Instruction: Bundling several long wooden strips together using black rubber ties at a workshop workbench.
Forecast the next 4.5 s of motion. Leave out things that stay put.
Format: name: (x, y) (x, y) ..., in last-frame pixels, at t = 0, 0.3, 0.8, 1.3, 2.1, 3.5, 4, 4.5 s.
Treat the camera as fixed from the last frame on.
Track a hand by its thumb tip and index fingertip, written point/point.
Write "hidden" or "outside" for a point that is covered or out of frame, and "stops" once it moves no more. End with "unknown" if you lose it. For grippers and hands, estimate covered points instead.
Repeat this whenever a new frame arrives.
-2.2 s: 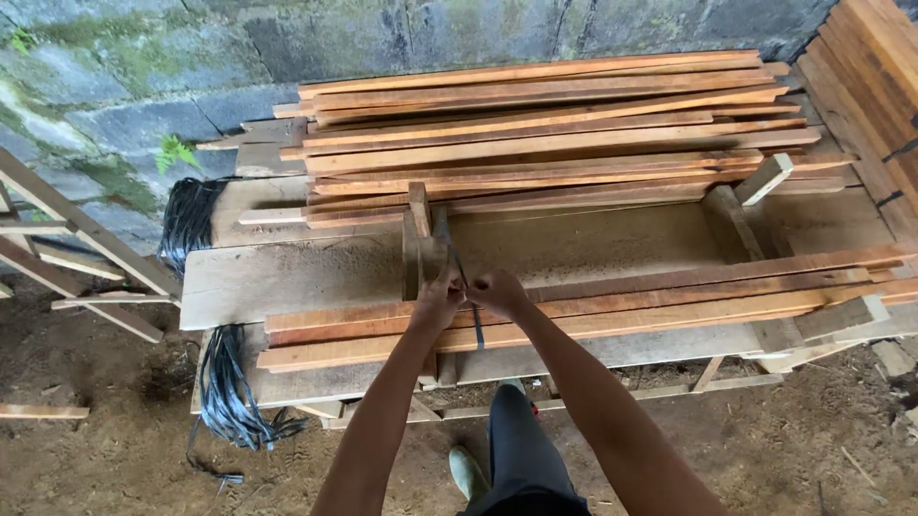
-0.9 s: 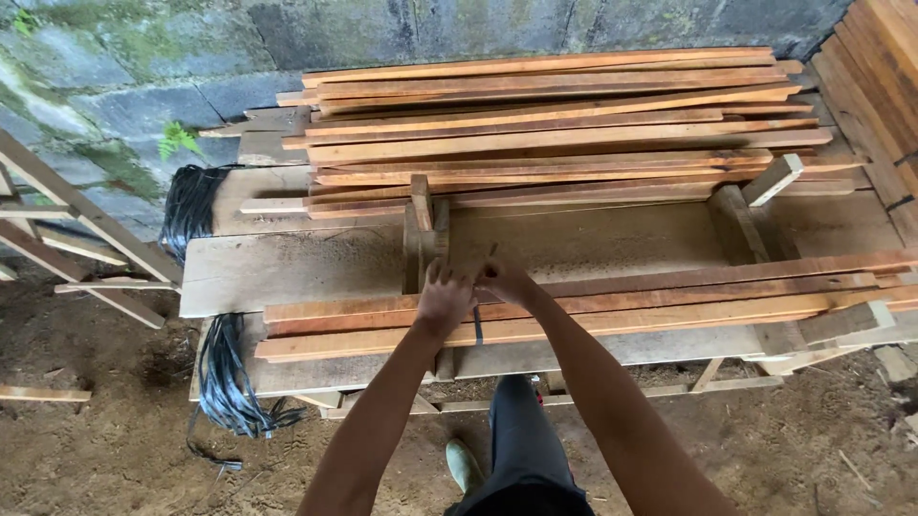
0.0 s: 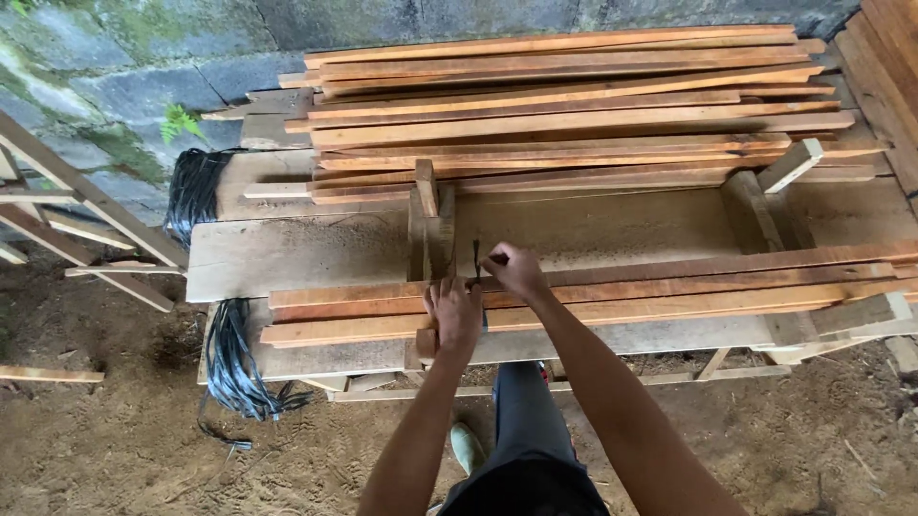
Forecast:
left hand: (478, 289)/(467, 286) (477, 287)/(478, 290) (486, 295)/(490, 299) (474, 294)/(477, 297) (501, 330)/(466, 279) (392, 364)/(377, 314) (288, 365)/(292, 357) (263, 352)/(271, 341)
right hand: (483, 263)/(490, 260) (486, 262)/(490, 258) (477, 251)/(480, 258) (470, 223)/(474, 236) (478, 273)/(490, 279) (402, 336)/(417, 320) (395, 331)/(412, 325) (395, 326)/(412, 320)

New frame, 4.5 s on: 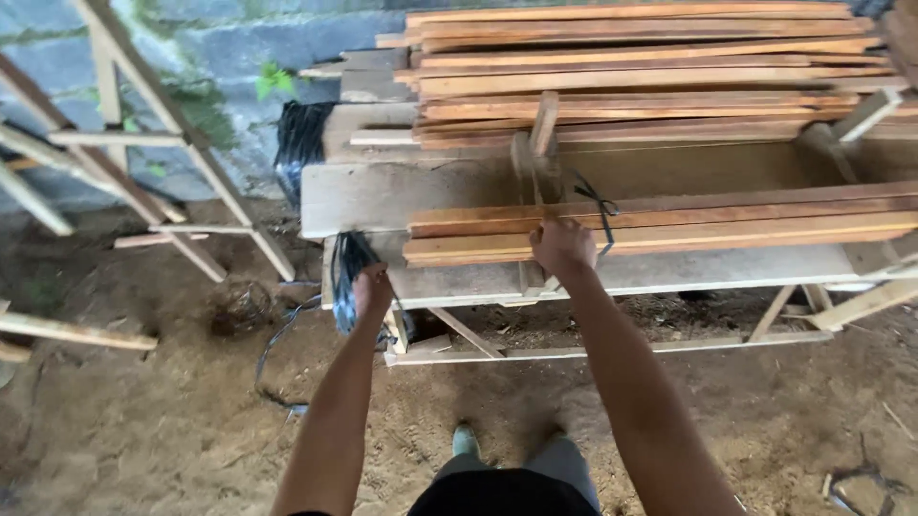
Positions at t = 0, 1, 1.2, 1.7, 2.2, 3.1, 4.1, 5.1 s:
bundle of long wooden strips: (674, 224) (705, 219) stops
black rubber tie: (364, 265) (579, 209) (648, 220) (726, 232) (725, 183) (712, 134) (835, 131) (826, 147)
left hand: (384, 275)/(389, 268) (575, 256)/(592, 254) (652, 273)/(671, 269) (745, 230)/(745, 228) (670, 180)/(674, 177) (632, 111)/(637, 120) (853, 119)/(849, 132) (810, 145)/(800, 148)
right hand: (537, 234)/(548, 232) (624, 194)/(576, 214) (653, 214)/(639, 209) (761, 232)/(749, 240) (804, 192)/(794, 188) (828, 157)/(827, 152) (852, 140)/(837, 135) (856, 146)/(844, 145)

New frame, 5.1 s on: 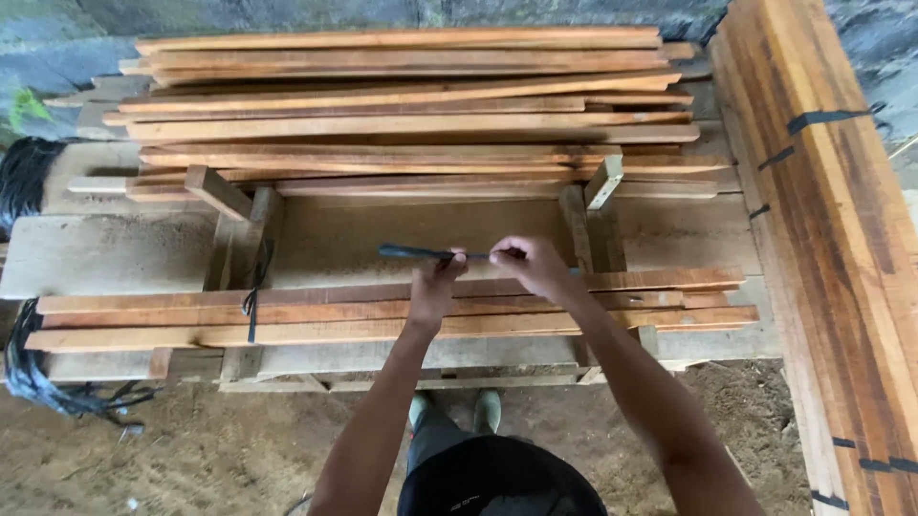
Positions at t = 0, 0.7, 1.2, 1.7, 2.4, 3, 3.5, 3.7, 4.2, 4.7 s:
black rubber tie: (476, 257) (494, 249) (512, 270) (495, 351) (494, 341) (519, 313) (519, 325) (523, 338) (568, 322) (545, 283)
left hand: (460, 254)/(464, 251) (413, 275)/(417, 283) (452, 367)/(464, 354) (477, 341)/(467, 328) (486, 369)/(488, 365) (500, 380)/(505, 381) (521, 430)/(522, 419) (531, 441)/(528, 431) (547, 341)/(553, 332) (527, 249)/(527, 250)
right hand: (495, 263)/(493, 257) (529, 247)/(527, 241) (536, 261)/(527, 259) (508, 276)/(511, 276) (504, 263)/(516, 272) (530, 370)/(528, 340) (531, 385)/(528, 367) (533, 381)/(537, 355) (562, 298)/(544, 291) (560, 253)/(554, 245)

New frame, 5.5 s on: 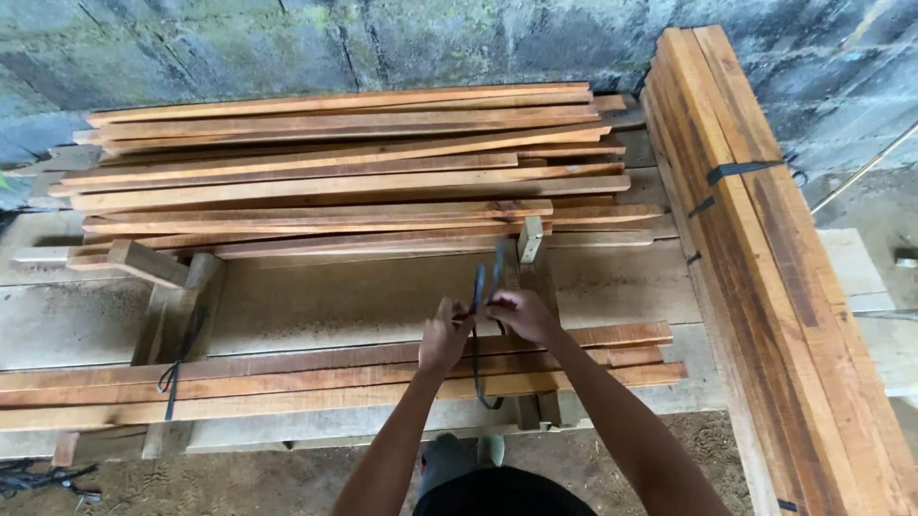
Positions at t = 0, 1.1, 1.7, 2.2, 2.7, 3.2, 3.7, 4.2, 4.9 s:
left hand: (475, 317)/(464, 312) (480, 324)/(476, 318) (490, 331)/(488, 321) (485, 316)/(473, 323) (478, 304)/(468, 339) (475, 310)/(471, 322) (460, 302)/(458, 308) (481, 319)/(472, 321) (475, 319)/(470, 321)
right hand: (487, 309)/(491, 313) (493, 312)/(495, 301) (491, 313)/(492, 311) (491, 320)/(497, 325) (494, 308)/(485, 302) (493, 312)/(493, 317) (488, 277)/(505, 276) (488, 302)/(492, 307) (489, 309)/(482, 301)

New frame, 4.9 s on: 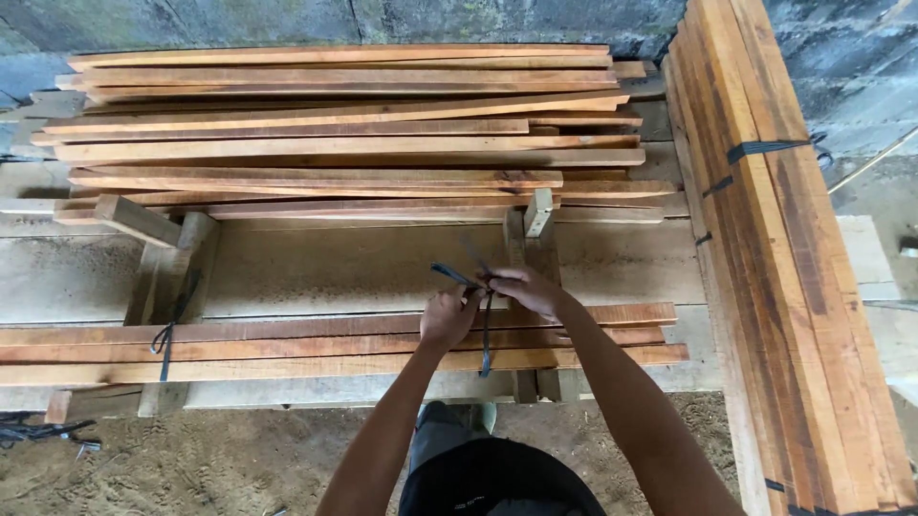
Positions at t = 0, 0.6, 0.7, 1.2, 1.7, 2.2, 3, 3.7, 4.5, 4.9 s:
black rubber tie: (486, 297) (489, 295) (491, 294) (490, 295) (490, 305) (486, 302) (497, 319) (495, 316) stops
left hand: (475, 294)/(469, 294) (479, 290)/(471, 298) (476, 292)/(466, 301) (474, 289)/(474, 293) (480, 298)/(474, 298) (478, 304)/(469, 309) (490, 349)/(491, 344) (478, 319)/(488, 317) (473, 309)/(482, 324) (487, 318)/(491, 337)
right hand: (490, 283)/(483, 275) (498, 272)/(498, 273) (501, 266)/(500, 277) (496, 287)/(493, 278) (498, 306)/(497, 292) (491, 294)/(494, 285) (505, 274)/(508, 269) (509, 246)/(499, 259) (480, 246)/(496, 244) (486, 247)/(485, 259)

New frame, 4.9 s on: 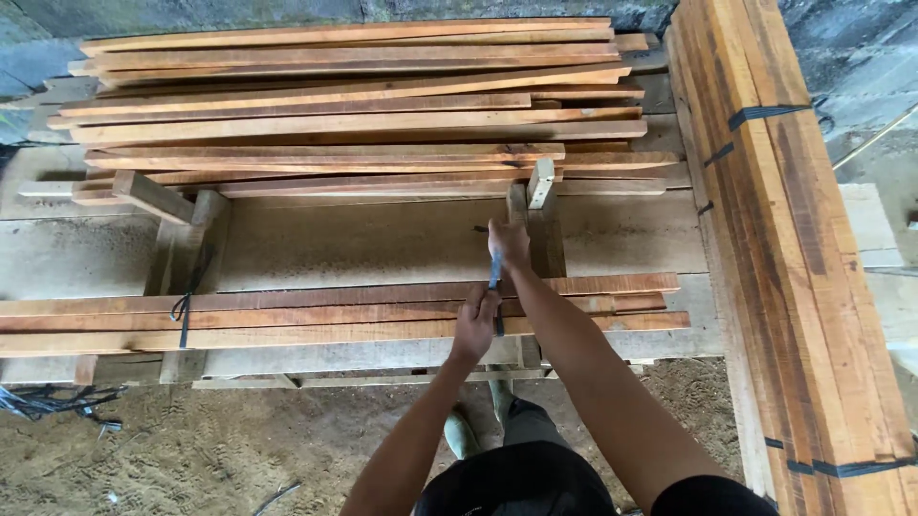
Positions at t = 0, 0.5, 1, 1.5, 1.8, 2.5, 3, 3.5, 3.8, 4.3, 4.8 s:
left hand: (493, 291)/(497, 309) (485, 289)/(491, 306) (487, 291)/(492, 300) (458, 270)/(472, 281) (469, 279)/(472, 291) (475, 285)/(485, 295) (474, 286)/(483, 296) (474, 286)/(480, 301) (469, 283)/(480, 295) (468, 279)/(475, 293) (476, 279)/(481, 294)
right hand: (492, 225)/(492, 237) (475, 226)/(481, 247) (464, 252)/(474, 261) (467, 242)/(469, 255) (493, 231)/(500, 239) (453, 252)/(466, 251) (458, 242)/(467, 245) (455, 242)/(463, 252) (452, 251)/(459, 258) (459, 239)/(470, 254) (461, 237)/(471, 248)

